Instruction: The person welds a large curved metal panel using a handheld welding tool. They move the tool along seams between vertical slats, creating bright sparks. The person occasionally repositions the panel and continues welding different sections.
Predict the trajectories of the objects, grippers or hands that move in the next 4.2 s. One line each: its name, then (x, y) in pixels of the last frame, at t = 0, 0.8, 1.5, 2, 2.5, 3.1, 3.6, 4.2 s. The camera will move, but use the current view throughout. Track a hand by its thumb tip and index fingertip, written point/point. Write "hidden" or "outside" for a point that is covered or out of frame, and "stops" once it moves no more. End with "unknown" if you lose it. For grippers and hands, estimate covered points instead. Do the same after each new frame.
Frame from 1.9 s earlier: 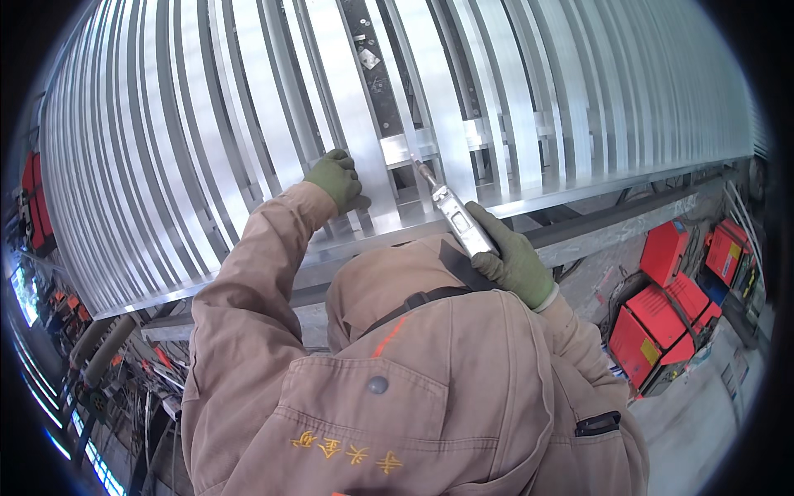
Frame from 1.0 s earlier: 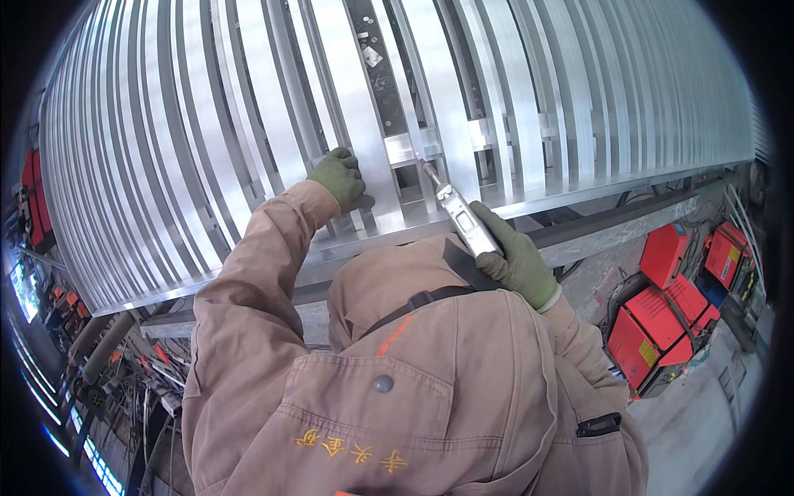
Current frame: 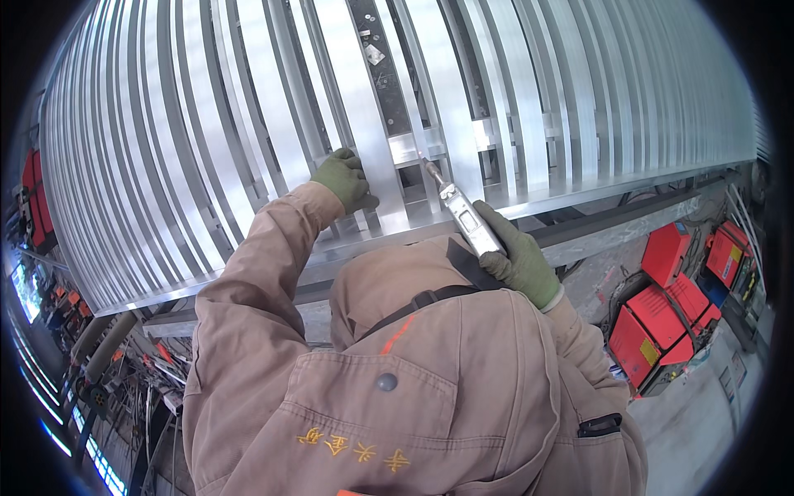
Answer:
silver handheld welding gun: (468, 221) (466, 220) (511, 194) (452, 178) (440, 129) (420, 177) stops
left hand: (371, 203)/(357, 192) (371, 203)/(358, 193) (367, 180)/(357, 178) (334, 245)/(338, 262) (301, 254)/(313, 259) (293, 261)/(318, 253) (297, 254)/(316, 252) (296, 250)/(317, 246)
right hand: (477, 263)/(481, 203) (475, 262)/(480, 202) (536, 210)/(510, 192) (470, 149)/(458, 182) (455, 77)/(452, 127) (413, 153)/(431, 184) (437, 166)/(429, 170) (419, 163)/(430, 178)

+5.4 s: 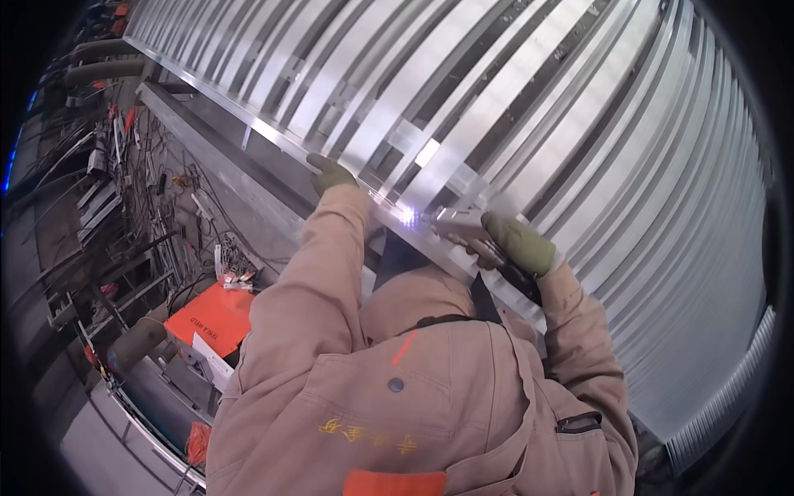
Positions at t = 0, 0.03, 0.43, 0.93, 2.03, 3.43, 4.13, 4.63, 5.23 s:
silver handheld welding gun: (466, 223) (465, 223) (467, 226) (475, 233) (496, 236) (516, 287) (512, 310) (509, 305) (508, 302)
left hand: (317, 153)/(320, 171) (312, 153)/(321, 172) (305, 155)/(324, 176) (330, 165)/(314, 171) (324, 151)/(332, 166) (354, 156)/(346, 162) (490, 188)/(477, 155) (495, 178)/(477, 157) (440, 210)/(438, 194)
right hand: (482, 213)/(463, 232) (483, 214)/(463, 234) (486, 215)/(464, 234) (491, 223)/(474, 241) (505, 265)/(497, 279) (500, 321)/(533, 285) (485, 345)/(526, 309) (480, 339)/(524, 306) (485, 335)/(524, 298)

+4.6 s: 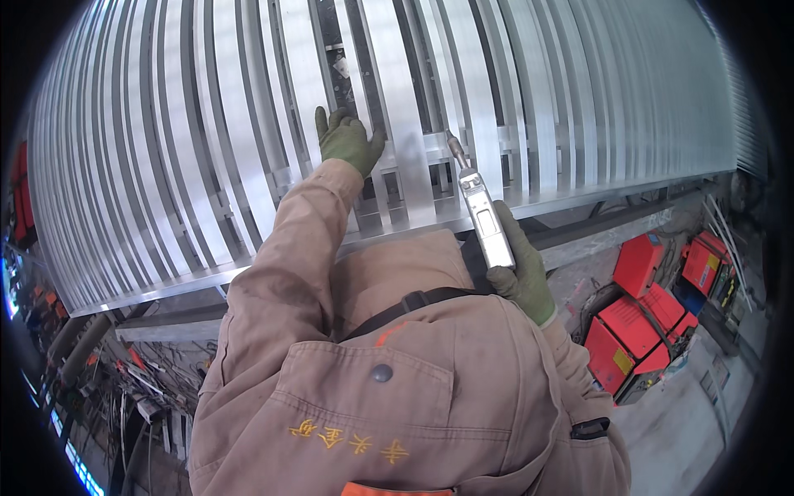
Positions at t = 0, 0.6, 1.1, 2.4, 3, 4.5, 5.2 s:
silver handheld welding gun: (484, 218) (480, 217) (478, 214) (477, 216) (497, 168) (436, 190) (438, 191)
left hand: (382, 131)/(355, 133) (374, 199)/(360, 189) (371, 199)/(358, 192) (378, 199)/(359, 190) (311, 208)/(299, 203) (301, 206)/(281, 213) (299, 207)/(281, 214)
right hand: (485, 274)/(502, 203) (484, 267)/(494, 197) (484, 264)/(495, 197) (482, 270)/(492, 198) (541, 155)/(503, 175) (444, 171)/(441, 197) (447, 175)/(441, 200)

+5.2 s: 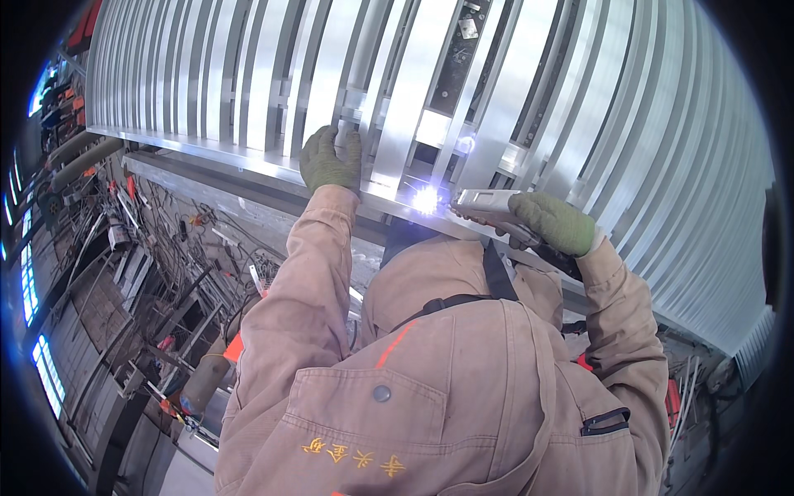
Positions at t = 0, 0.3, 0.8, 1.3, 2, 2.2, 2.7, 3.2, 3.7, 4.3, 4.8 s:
silver handheld welding gun: (491, 205) (496, 207) (534, 210) (550, 255) (542, 262) (543, 261) (540, 262) (564, 242) (520, 216) (514, 211) (513, 214)
left hand: (354, 134)/(334, 131) (354, 135)/(334, 130) (353, 131)/(333, 128) (485, 125)/(472, 88) (481, 135)/(453, 112) (464, 159)/(443, 133) (449, 167)/(441, 131) (413, 147)/(404, 126) (395, 147)/(370, 130) stops
right hand: (509, 199)/(488, 212) (515, 199)/(492, 212) (563, 220)/(535, 227) (548, 296)/(556, 243) (534, 308)/(553, 246) (534, 308)/(551, 248) (533, 305)/(549, 248) (590, 257)/(563, 260) (545, 205)/(523, 230) (535, 200)/(515, 224) (533, 207)/(511, 221)

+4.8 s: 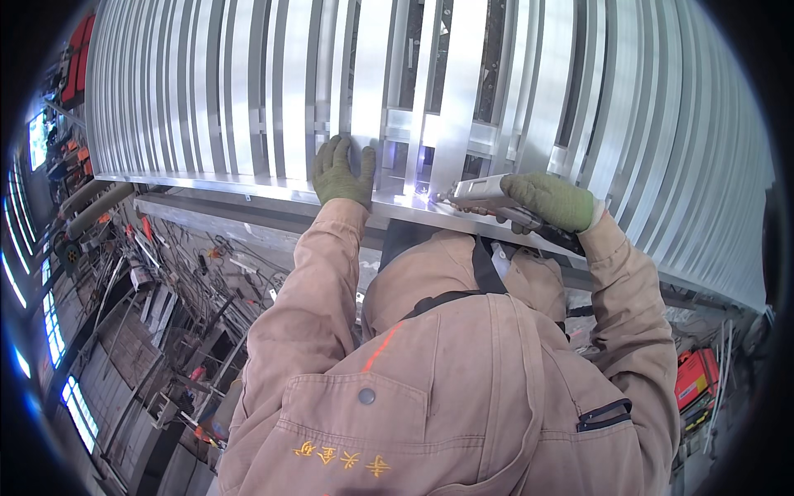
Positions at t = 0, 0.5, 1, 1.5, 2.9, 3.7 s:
silver handheld welding gun: (486, 192) (490, 195) (496, 195) (502, 197) (527, 212) (558, 264)
left hand: (369, 152)/(345, 140) (369, 152)/(344, 139) (366, 151)/(342, 140) (366, 151)/(342, 140) (365, 150)/(342, 139) (497, 123)/(481, 94)
right hand: (500, 180)/(489, 200) (505, 182)/(491, 195) (512, 183)/(499, 199) (520, 183)/(506, 205) (548, 213)/(537, 227) (560, 310)/(567, 248)

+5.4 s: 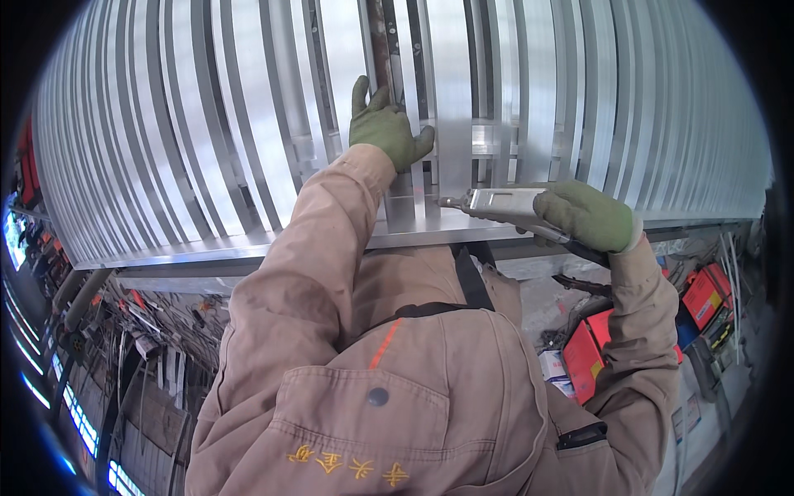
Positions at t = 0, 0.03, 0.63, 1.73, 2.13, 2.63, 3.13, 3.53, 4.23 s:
silver handheld welding gun: (510, 205) (510, 205) (496, 202) (476, 204) (480, 205) (484, 206) (576, 236) (561, 258) (557, 255)
left hand: (429, 130)/(394, 127) (429, 130)/(393, 130) (428, 129)/(391, 136) (427, 131)/(392, 137) (428, 130)/(395, 134) (425, 132)/(391, 137) (418, 130)/(387, 97) (410, 124)/(407, 98) (449, 160)/(409, 134)
right hand: (532, 200)/(516, 206) (531, 200)/(514, 206) (515, 194)/(505, 207) (479, 193)/(480, 209) (484, 194)/(483, 210) (494, 199)/(493, 210) (608, 280)/(571, 220) (566, 305)/(563, 239) (545, 303)/(566, 233)

